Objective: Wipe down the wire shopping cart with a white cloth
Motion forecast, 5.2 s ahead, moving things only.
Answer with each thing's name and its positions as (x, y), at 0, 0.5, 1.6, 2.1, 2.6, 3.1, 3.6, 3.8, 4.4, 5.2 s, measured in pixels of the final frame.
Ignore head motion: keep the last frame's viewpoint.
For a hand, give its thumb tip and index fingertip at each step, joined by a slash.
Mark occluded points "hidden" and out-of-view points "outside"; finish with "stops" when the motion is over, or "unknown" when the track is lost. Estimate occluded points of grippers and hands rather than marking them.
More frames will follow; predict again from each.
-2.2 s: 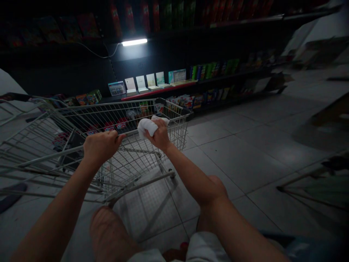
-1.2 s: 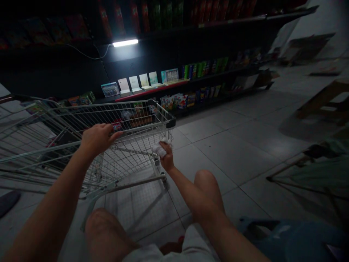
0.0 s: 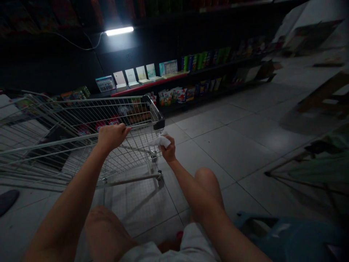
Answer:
wire shopping cart: (87, 140) (78, 146) (67, 160) (56, 163) (57, 166) (61, 161) (61, 155) (62, 152) (81, 141) (85, 139)
white cloth: (162, 141) (155, 135) (134, 144) (132, 154) (132, 164) (117, 158) (104, 168) (123, 178) (128, 148) (134, 165)
left hand: (129, 128)/(122, 132) (122, 137)/(113, 142) (133, 159)/(120, 157) (126, 163)/(115, 165) (117, 181)/(102, 180) (81, 186)/(64, 198) (67, 174)/(64, 187) (103, 177)/(91, 183) (101, 164)/(94, 173) (92, 169)/(85, 178)
right hand: (161, 144)/(160, 139) (155, 144)/(154, 138) (139, 146)/(138, 147) (130, 158)/(133, 159) (136, 163)/(134, 160) (120, 159)/(118, 155) (107, 176)/(102, 164) (121, 181)/(117, 173) (126, 154)/(124, 145) (134, 164)/(132, 160)

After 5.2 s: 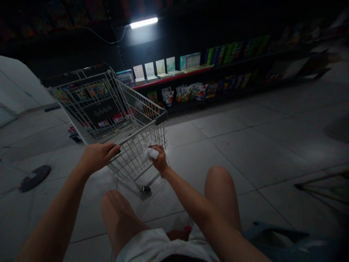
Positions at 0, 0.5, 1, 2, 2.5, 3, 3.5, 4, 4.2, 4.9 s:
white cloth: (152, 153) (155, 147) (153, 157) (136, 189) (167, 180) (178, 182) (181, 176) (178, 174) (182, 172) (171, 171)
left hand: (120, 148)/(112, 156) (123, 149)/(115, 156) (123, 154)/(114, 162) (124, 155)/(115, 161) (163, 174)/(166, 160) (179, 189)/(180, 171) (167, 182)/(165, 181) (168, 174)/(169, 171) (167, 184)/(164, 181) (167, 165)/(166, 165)
right hand: (152, 152)/(151, 148) (152, 149)/(155, 143) (147, 159)/(145, 154) (140, 186)/(138, 181) (171, 183)/(160, 172) (186, 180)/(183, 183) (186, 164)/(181, 163) (182, 156)/(179, 154) (191, 161)/(190, 159) (168, 190)/(166, 188)

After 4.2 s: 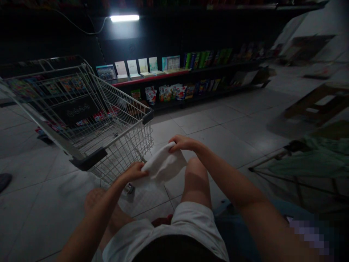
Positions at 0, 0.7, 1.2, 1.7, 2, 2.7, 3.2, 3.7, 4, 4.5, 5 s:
wire shopping cart: (92, 120) (92, 120) (92, 120) (92, 120) (92, 120) (92, 120) (92, 120) (91, 122) (91, 122) (90, 125) (88, 128)
white cloth: (162, 163) (153, 163) (156, 167) (152, 166) (157, 176) (104, 144) (104, 154) (110, 144) (117, 138) (133, 128) (135, 128)
left hand: (150, 175)/(147, 173) (150, 158)/(149, 158) (151, 159)/(155, 159) (150, 158)/(150, 159) (162, 175)/(160, 177) (83, 126)/(79, 123) (92, 132)/(88, 126) (100, 136)/(96, 142) (114, 144)/(107, 154) (108, 159)/(93, 165) (95, 162)/(81, 170)
right hand: (170, 152)/(169, 151) (151, 180)/(148, 178) (158, 159)/(153, 154) unknown

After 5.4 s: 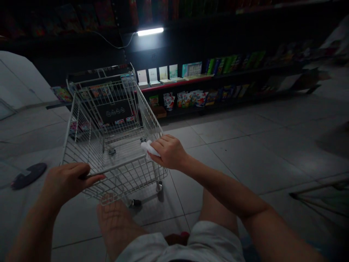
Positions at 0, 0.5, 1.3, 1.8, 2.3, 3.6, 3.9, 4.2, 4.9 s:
wire shopping cart: (115, 135) (130, 129) (155, 116) (164, 118) (172, 117) stops
white cloth: (151, 148) (156, 140) (164, 164) (165, 153) (170, 144) (177, 148) (169, 159) (169, 154) (152, 182)
left hand: (101, 176)/(80, 181) (105, 152)/(94, 160) (169, 143)/(158, 149) (165, 143)/(153, 150) (162, 146)/(146, 149) (154, 148)/(142, 154) stops
right hand: (147, 153)/(151, 148) (153, 143)/(157, 143) (165, 170)/(159, 166) (164, 163)/(158, 155) (167, 156)/(163, 145) (178, 158)/(174, 147) (169, 167)/(164, 157) (171, 169)/(167, 158) (148, 185)/(150, 172)

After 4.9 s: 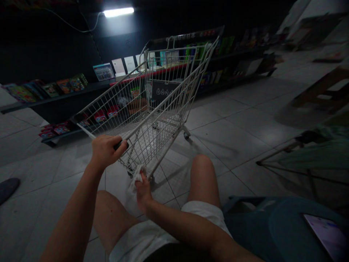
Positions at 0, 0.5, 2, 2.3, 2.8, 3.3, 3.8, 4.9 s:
wire shopping cart: (150, 108) (146, 107) (138, 115) (136, 118) (134, 119) (134, 116) stops
white cloth: (137, 177) (132, 154) (147, 103) (153, 102) (150, 134) (122, 156) (133, 137) (144, 109)
left hand: (126, 142)/(115, 151) (117, 144)/(116, 154) (116, 135)/(112, 141) (121, 130)/(115, 138) (114, 131)/(108, 139) stops
right hand: (133, 180)/(135, 167) (135, 167)/(126, 166) (154, 114)/(142, 105) (157, 116)/(146, 103) (156, 143)/(148, 132) (124, 162)/(116, 160) (134, 148)/(128, 139) (147, 124)/(138, 112)

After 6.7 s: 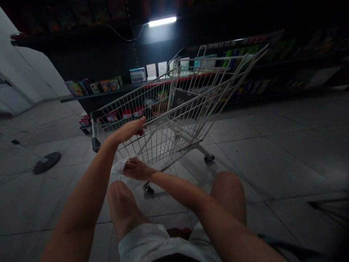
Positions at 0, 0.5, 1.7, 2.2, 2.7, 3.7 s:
wire shopping cart: (166, 115) (165, 117) (169, 116) (165, 114) (160, 118) (150, 122)
white cloth: (120, 167) (153, 164) (159, 129) (156, 158) (153, 120) (152, 152)
left hand: (145, 118)/(145, 132) (147, 120)/(145, 133) (149, 126)/(143, 134) (137, 125)/(133, 132) (131, 127)/(128, 134) (117, 132)/(115, 140)
right hand: (127, 176)/(123, 175) (160, 164)/(158, 166) (166, 137)/(159, 135) (164, 159)/(160, 161) (162, 127)/(155, 126) (157, 152)/(154, 145)

